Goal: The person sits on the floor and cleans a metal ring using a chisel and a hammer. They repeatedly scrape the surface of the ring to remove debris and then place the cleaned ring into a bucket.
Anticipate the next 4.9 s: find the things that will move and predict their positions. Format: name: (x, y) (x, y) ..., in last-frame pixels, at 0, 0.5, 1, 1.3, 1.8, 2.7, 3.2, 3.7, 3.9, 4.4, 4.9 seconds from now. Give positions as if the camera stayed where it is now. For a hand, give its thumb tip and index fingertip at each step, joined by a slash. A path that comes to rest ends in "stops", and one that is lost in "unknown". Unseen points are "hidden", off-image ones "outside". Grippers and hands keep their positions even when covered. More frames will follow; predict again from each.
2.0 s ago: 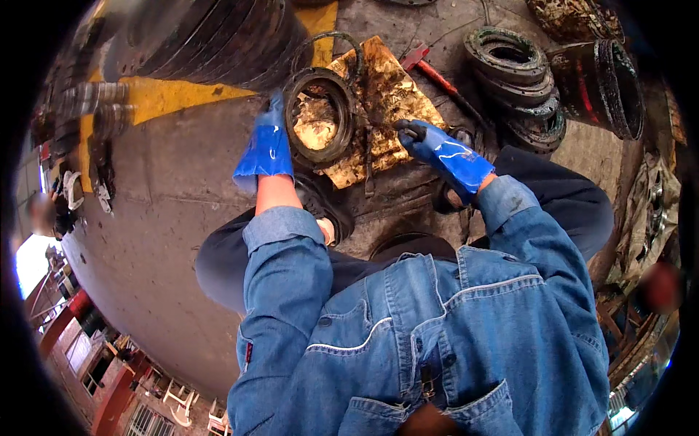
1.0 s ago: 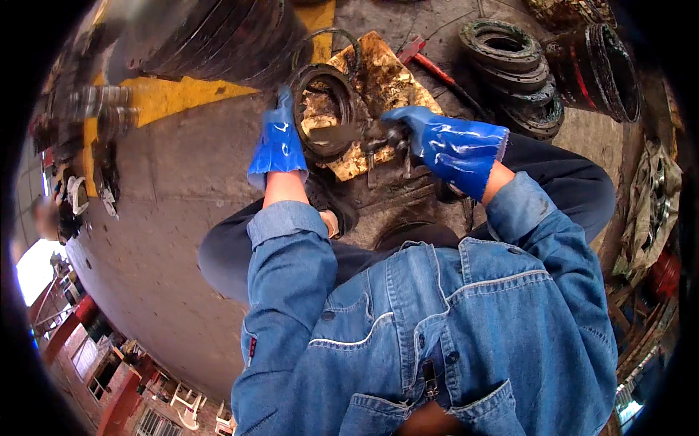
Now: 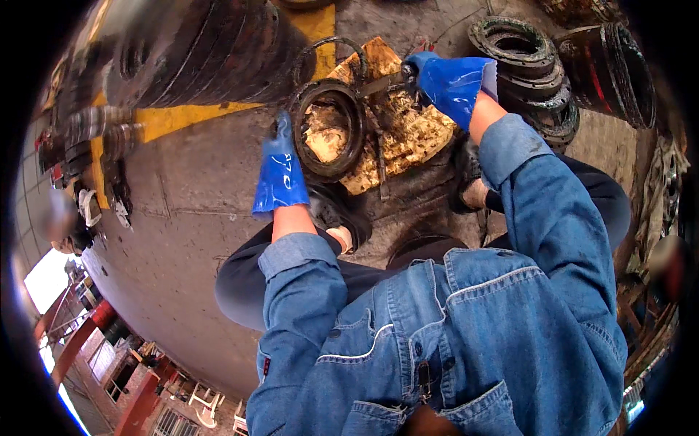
wide metal flange ring: (328, 130) (353, 122) (349, 127) (347, 123) (344, 121) (346, 123) (367, 112) (347, 126) stops
flat metal scraper with T-handle: (389, 83) (396, 64) (359, 79) (349, 102) (459, 79) (575, 60) (423, 72) (359, 85) (353, 102) (413, 136) (393, 171)
left hand: (280, 120)/(285, 114) (313, 99)/(315, 101) (306, 96)/(309, 101) (292, 94)/(303, 98) (296, 98)/(299, 96) (298, 101)/(299, 97) (321, 88)/(320, 85) (301, 102)/(299, 98) (301, 106)/(299, 101) stops
right hand: (414, 84)/(403, 72) (408, 64)/(397, 50) (386, 79)/(366, 76) (360, 105)/(375, 113) (509, 105)/(489, 79) (589, 70)/(584, 70) (441, 71)/(439, 72) (380, 72)/(391, 88) (370, 99)/(380, 108) (423, 132)/(429, 142) (407, 162)/(407, 168)

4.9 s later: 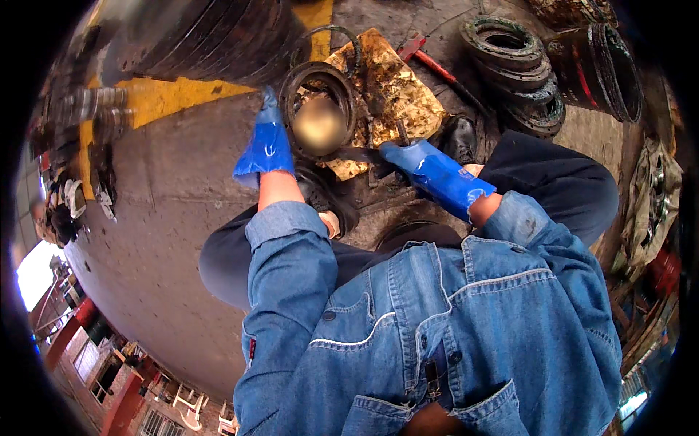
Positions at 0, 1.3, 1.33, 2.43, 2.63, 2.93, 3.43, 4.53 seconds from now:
wide metal flange ring: (318, 111) (317, 111) (320, 110) (317, 110) (318, 110) (317, 110) (318, 112) (330, 119)
flat metal scraper with T-handle: (371, 156) (355, 114) (361, 111) (392, 104) (395, 94) (388, 102) (474, 44) (451, 79)
left hand: (278, 96)/(273, 89) (278, 95)/(271, 86) (279, 94)/(271, 85) (282, 95)/(272, 84) (282, 95)/(272, 83) (282, 96)/(271, 83) (290, 97)/(279, 83) (359, 112)/(346, 107)
right hand: (386, 145)/(385, 152) (382, 107)/(374, 108) (387, 106)/(381, 108) (396, 114)/(391, 99) (400, 103)/(400, 92) (402, 104)/(405, 112) (498, 51)/(489, 51) (488, 68)/(482, 76)

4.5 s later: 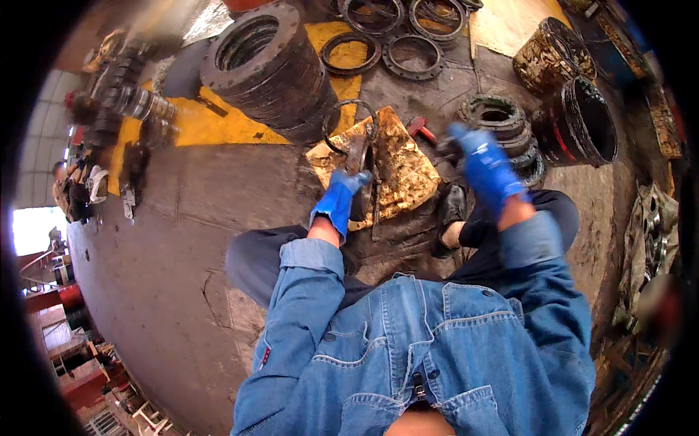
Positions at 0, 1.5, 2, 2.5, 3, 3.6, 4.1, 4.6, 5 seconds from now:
wide metal flange ring: (359, 174) (282, 52) (261, 36) stops
thin dark metal ring: (349, 126) (349, 126) (349, 126) (349, 126) (349, 126) (352, 133) (369, 116) (352, 66) (343, 64)
flat metal scraper with T-handle: (448, 147) (366, 39) (445, 10) (448, 31) (467, 44) (458, 59) (448, 87) (417, 107) (406, 110)
left hand: (382, 174)/(373, 169) (311, 89)/(305, 70) (277, 76)/(268, 50) (275, 76)/(267, 52) (331, 80)/(320, 60) (344, 147)/(340, 143) (361, 115)/(354, 115) (328, 77)/(330, 75) (321, 80)/(321, 78)
right hand: (473, 138)/(472, 145) (380, 58)/(368, 59) (472, 35)/(453, 26) (467, 42)/(448, 34) (487, 70)/(474, 54) (490, 72)/(461, 73) (462, 89)/(443, 92) (447, 101)/(432, 98) (435, 113)/(425, 121)

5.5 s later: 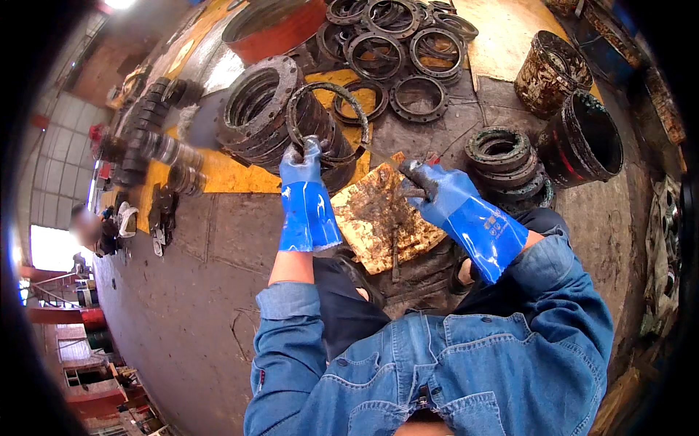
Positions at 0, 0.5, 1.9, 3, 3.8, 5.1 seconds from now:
thin dark metal ring: (328, 124) (345, 145) (352, 153) (346, 164) (360, 158) (353, 174)
flat metal scraper with T-handle: (410, 171) (411, 147) (372, 171) (395, 147) (576, 111) (385, 169)
left hand: (313, 139)/(313, 139) (320, 152)/(324, 149) (327, 160)/(332, 156) (324, 168)/(328, 164) (355, 160)/(346, 153) (335, 163)/(338, 154)
right hand: (415, 194)/(408, 168) (446, 178)/(428, 154) (421, 204)/(396, 173) (436, 163)/(411, 151) (583, 130)/(580, 124) (427, 188)/(407, 167)

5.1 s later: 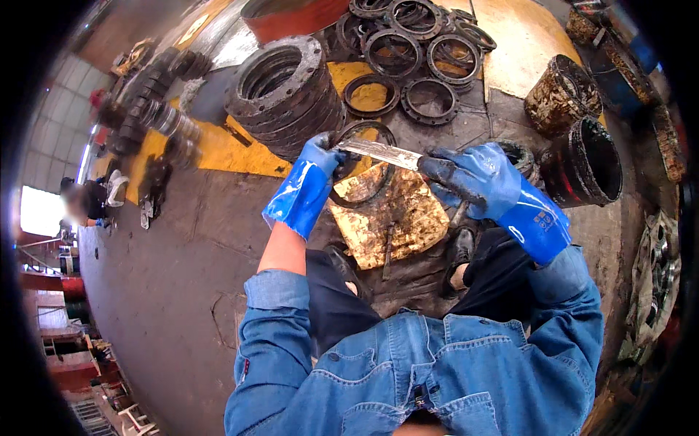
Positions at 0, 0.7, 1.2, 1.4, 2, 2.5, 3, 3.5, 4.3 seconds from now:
thin dark metal ring: (362, 163) (358, 176) (350, 164) (344, 156) (340, 140) (330, 123) (324, 110) (341, 108) (365, 148)
flat metal scraper with T-handle: (406, 159) (408, 152) (428, 133) (429, 130) (434, 139) (432, 149) (405, 168) (445, 170) (595, 191)
left hand: (347, 149)/(351, 140) (352, 152)/(353, 147) (323, 132)/(335, 137) (305, 130)/(326, 131) (286, 121)/(304, 134) (268, 117)/(291, 110) (273, 111)/(303, 99) (289, 99)/(315, 92) (355, 134)/(353, 132)
right hand: (444, 184)/(430, 160) (446, 177)/(426, 151) (455, 139)/(454, 142) (458, 134)/(458, 140) (484, 159)/(463, 131) (462, 177)/(452, 143) (440, 164)/(440, 172) (498, 187)/(498, 196) (588, 210)/(595, 205)

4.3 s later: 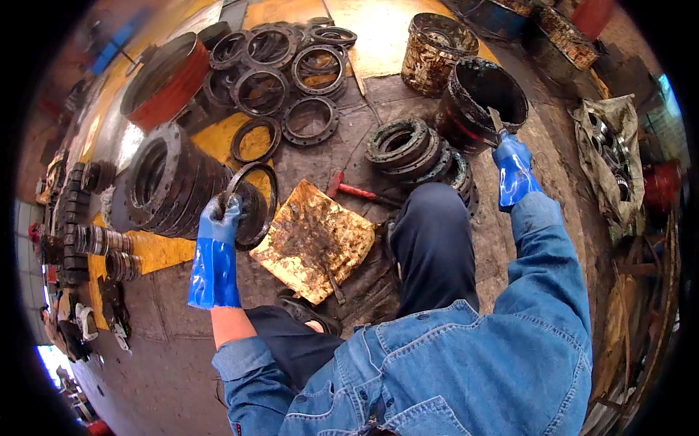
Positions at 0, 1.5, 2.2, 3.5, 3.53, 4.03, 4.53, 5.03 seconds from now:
thin dark metal ring: (251, 206) (258, 172) (251, 219) (227, 215) (229, 214) (213, 205) (202, 192) (189, 190)
flat metal scraper with T-handle: (498, 124) (287, 176) (298, 187) (298, 166) (300, 165) (305, 175) (304, 187) (283, 206)
left hand: (236, 198)/(236, 196) (236, 209)/(226, 198) (239, 200)/(237, 202) (181, 211)/(199, 202) (181, 210)/(198, 201) (165, 216)/(183, 208) (155, 214)/(169, 200) (145, 220)/(157, 194)
right hand: (499, 145)/(505, 136) (321, 169)/(311, 162) (317, 182)/(320, 185) (314, 155)/(330, 166) (316, 154)/(332, 165) (353, 175)/(323, 161) (323, 168)/(320, 176) (318, 184)/(321, 192)

